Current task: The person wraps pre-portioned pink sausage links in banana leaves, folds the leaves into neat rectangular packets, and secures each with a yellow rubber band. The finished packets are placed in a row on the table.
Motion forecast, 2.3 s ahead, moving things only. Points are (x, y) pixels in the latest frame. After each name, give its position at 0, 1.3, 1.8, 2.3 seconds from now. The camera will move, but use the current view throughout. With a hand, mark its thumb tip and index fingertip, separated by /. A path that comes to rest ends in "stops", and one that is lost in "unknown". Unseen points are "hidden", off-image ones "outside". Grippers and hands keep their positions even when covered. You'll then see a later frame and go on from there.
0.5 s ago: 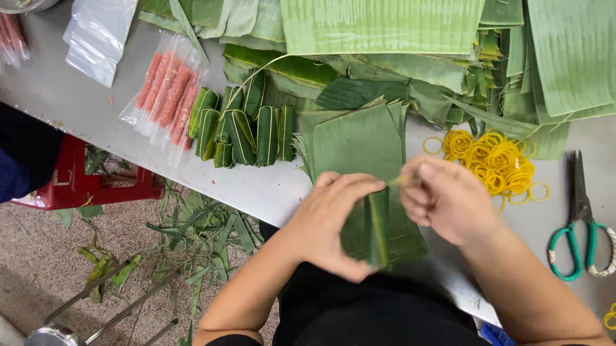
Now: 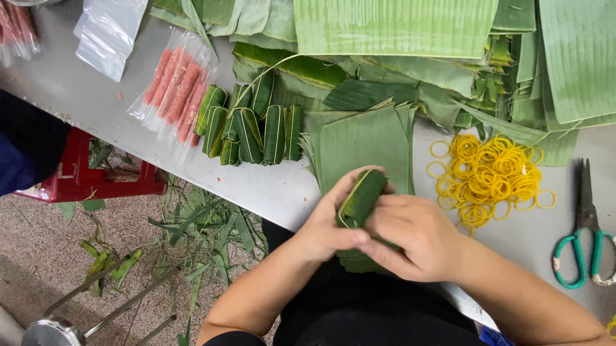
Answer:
folded banana leaf packet: (361, 199) (345, 233) (226, 118) (246, 124)
bunch of banana leaf packets: (249, 125) (249, 125) (249, 125) (269, 121)
left hand: (359, 234)/(372, 159) (330, 275)/(357, 184) (253, 117)/(220, 82) (266, 124)/(249, 96)
right hand: (366, 245)/(373, 235) (374, 206)/(365, 210) (301, 144)/(307, 115) (271, 141)/(283, 93)

